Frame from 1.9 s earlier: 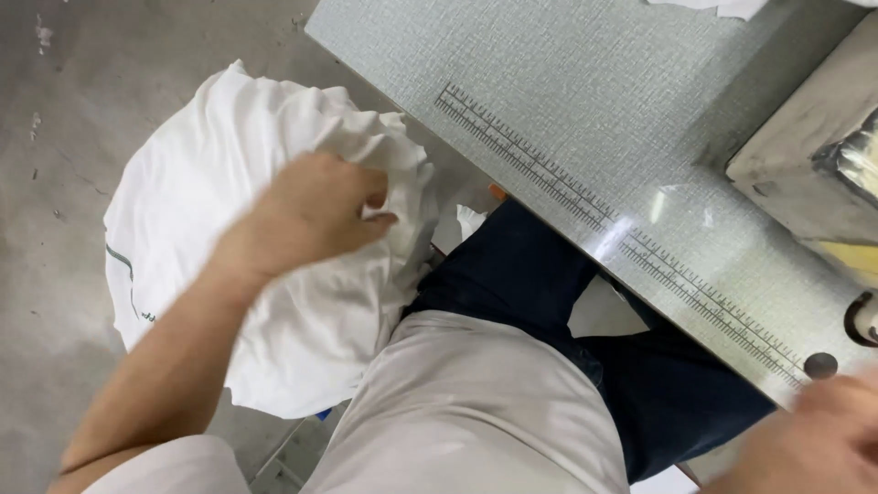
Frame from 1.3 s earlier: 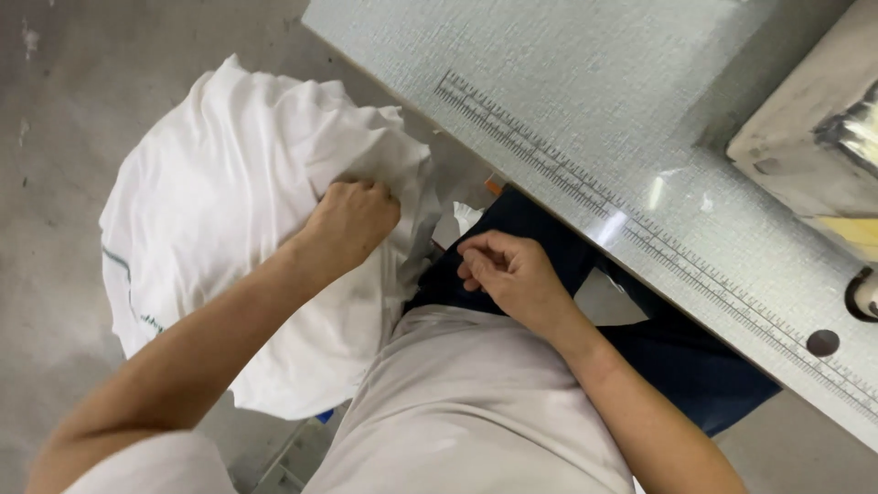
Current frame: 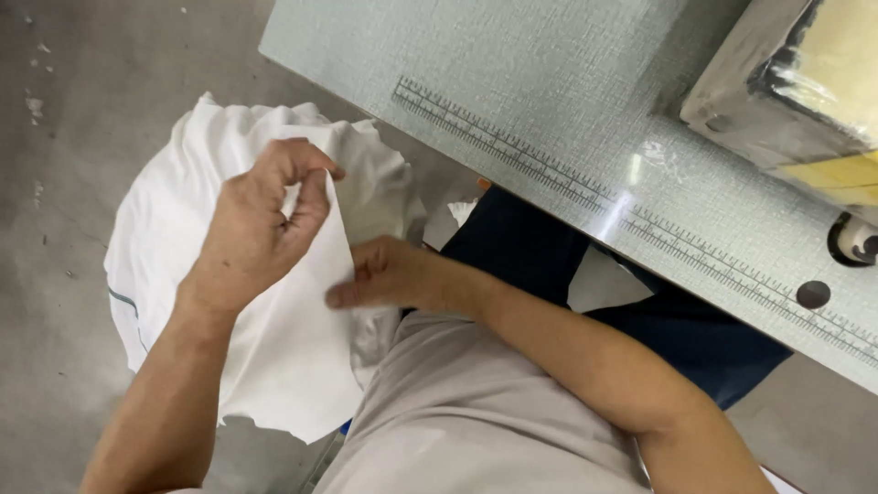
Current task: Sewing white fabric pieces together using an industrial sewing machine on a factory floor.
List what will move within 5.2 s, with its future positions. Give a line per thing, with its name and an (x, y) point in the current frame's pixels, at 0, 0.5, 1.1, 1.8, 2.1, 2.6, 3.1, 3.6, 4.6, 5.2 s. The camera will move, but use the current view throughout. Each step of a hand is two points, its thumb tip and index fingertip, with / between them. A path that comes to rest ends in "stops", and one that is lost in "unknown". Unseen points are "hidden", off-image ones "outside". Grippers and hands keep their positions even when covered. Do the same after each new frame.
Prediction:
white fabric piece with green stitching and logo: (261, 302) (636, 232) outside outside outside outside outside outside (792, 209) outside
left hand: (314, 178)/(327, 167) (721, 34)/outside outside outside (772, 61)/(814, 19) (863, 49)/(828, 58) (869, 13)/(834, 13) outside (579, 154)/(564, 141) (664, 115)/outside
right hand: (336, 301)/(324, 279) (874, 212)/(860, 203) outside outside outside outside outside outside outside outside

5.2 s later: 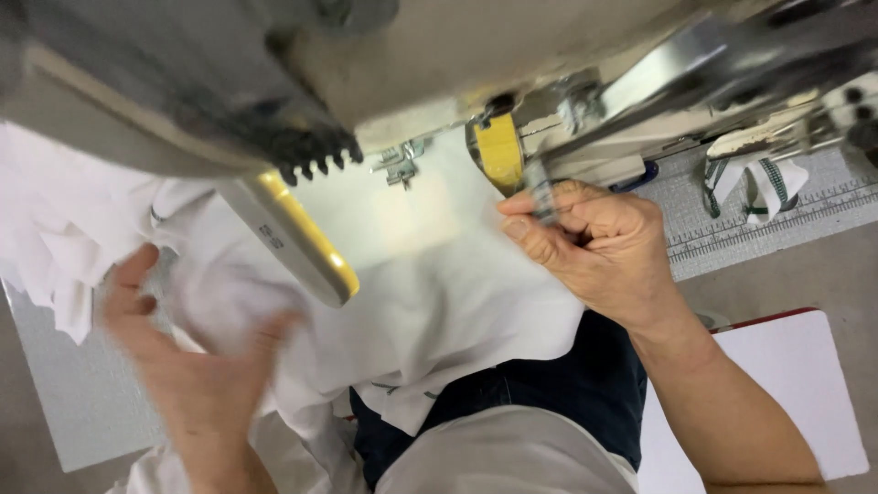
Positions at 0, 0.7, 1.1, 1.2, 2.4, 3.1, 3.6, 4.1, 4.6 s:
white fabric piece with green stitching and logo: (391, 295) (370, 285) (373, 283) (375, 286) (350, 232) (362, 239) (270, 233) (218, 241) (224, 242)
left hand: (295, 307)/(168, 275) (180, 299)/(179, 309) (312, 341)/(298, 328) (292, 354)/(282, 349) (355, 276)/(273, 266) (240, 254)/(223, 250) (384, 303)/(376, 293) (412, 264)/(401, 221) (353, 267)/(370, 260)
right hand: (508, 229)/(569, 259) (507, 234)/(528, 238) (504, 230)/(520, 221) (507, 233)/(518, 211) (491, 256)/(491, 228) (498, 241)/(504, 229) (493, 206)/(488, 191) (486, 209)/(478, 187) (485, 216)/(474, 197)

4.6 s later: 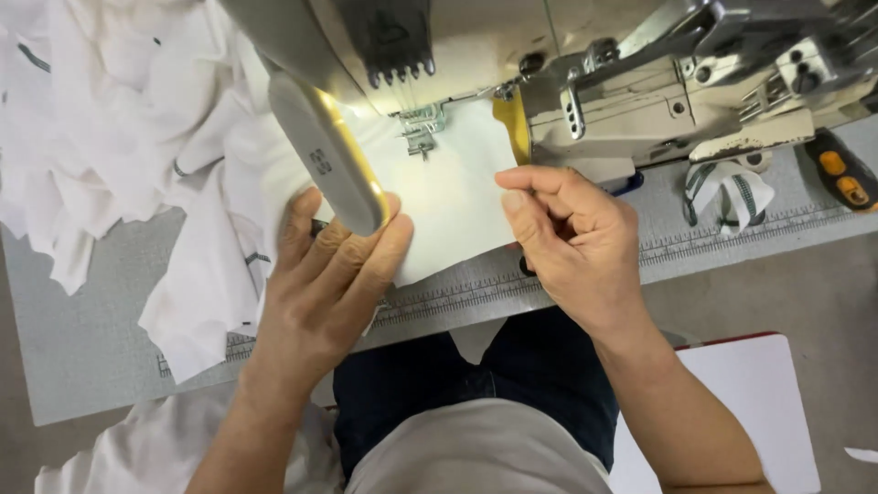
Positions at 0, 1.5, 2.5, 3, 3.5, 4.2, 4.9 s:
white fabric piece with green stitching and logo: (274, 192) (265, 178) (272, 197) (81, 118) (78, 104) (73, 85) (231, 127)
pile of white fabric pieces with green seams: (117, 123) (117, 123) (117, 123) (117, 123) (117, 123) (97, 0) (137, 55)
left hand: (387, 231)/(406, 222) (366, 230)/(393, 213) (257, 83)/(207, 44) outside unknown
right hand: (509, 198)/(499, 181) (519, 183)/(495, 168) (514, 148)/(536, 185) (506, 232)/(517, 204) (513, 256)/(512, 245) (487, 245)/(482, 260) (492, 255)/(486, 283)

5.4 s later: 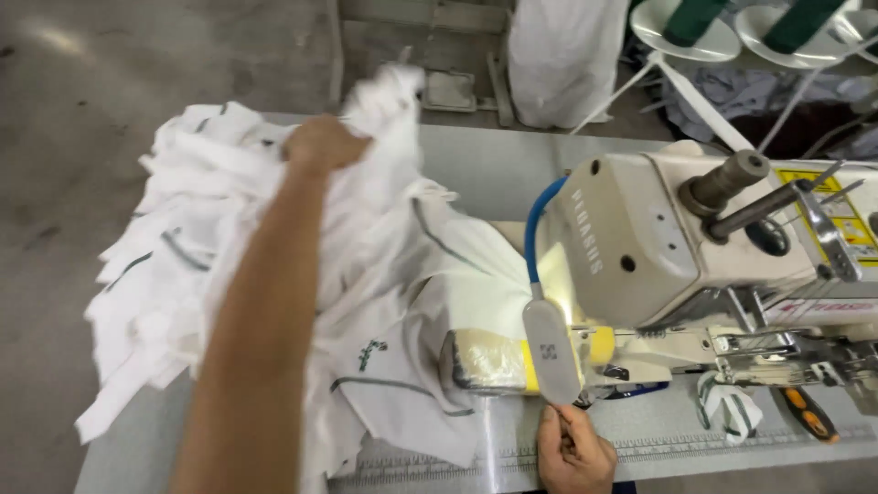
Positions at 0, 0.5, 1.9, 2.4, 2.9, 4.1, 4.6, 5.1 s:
white fabric piece with green stitching and logo: (405, 309) (329, 323) hidden hidden hidden (399, 324) stops
white fabric piece with green stitching and logo: hidden hidden outside outside outside outside (622, 466) (633, 390)
pile of white fabric pieces with green seams: (247, 233) (226, 213) hidden hidden hidden (267, 260) stops
left hand: (381, 132)/(347, 133) (244, 226)/(212, 183) unknown
right hand: (550, 415)/(550, 410) (340, 440)/(370, 376) unknown

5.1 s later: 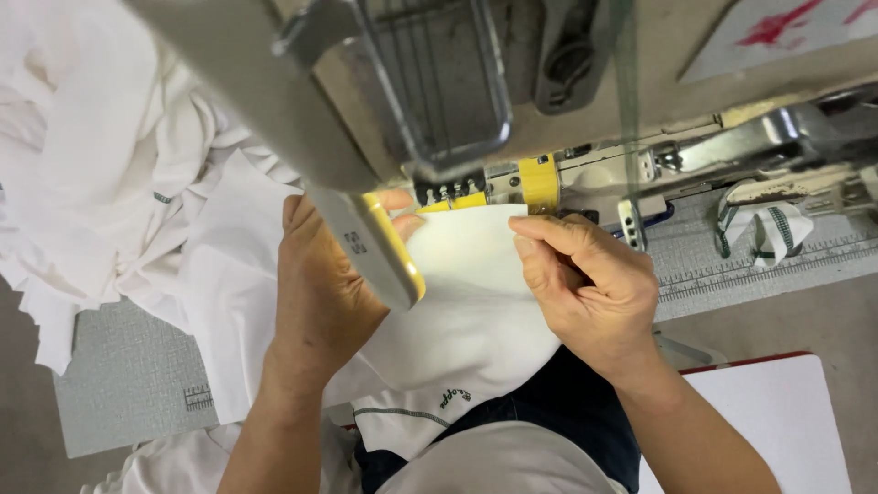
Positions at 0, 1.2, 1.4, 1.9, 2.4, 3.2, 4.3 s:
white fabric piece with green stitching and logo: (405, 316) (460, 367) (468, 385) (463, 355) (483, 359) (482, 332) (475, 331)
left hand: (403, 228)/(402, 221) (379, 331)/(341, 313) (343, 401)/(318, 399) (319, 421)/(313, 385) (271, 379)/(263, 352) (291, 354)/(283, 352) unknown
right hand: (520, 241)/(518, 226) (541, 283)/(537, 246) (560, 287)/(549, 257) (572, 295)/(560, 267) (565, 283)/(555, 253) (558, 276)/(551, 249) (542, 271)/(537, 243)

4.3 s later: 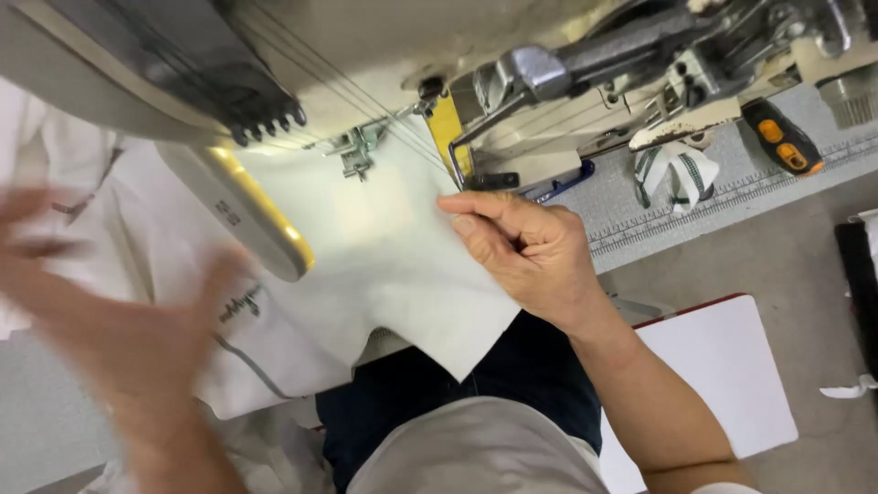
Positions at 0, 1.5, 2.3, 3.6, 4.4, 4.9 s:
white fabric piece with green stitching and logo: (322, 268) (312, 229) (205, 221) (115, 237) hidden hidden
right hand: (457, 229)/(449, 202) (448, 221)/(451, 203) (454, 229)/(434, 207) (448, 126)/(463, 174) (445, 107)/(482, 144) (408, 315)/(383, 293)

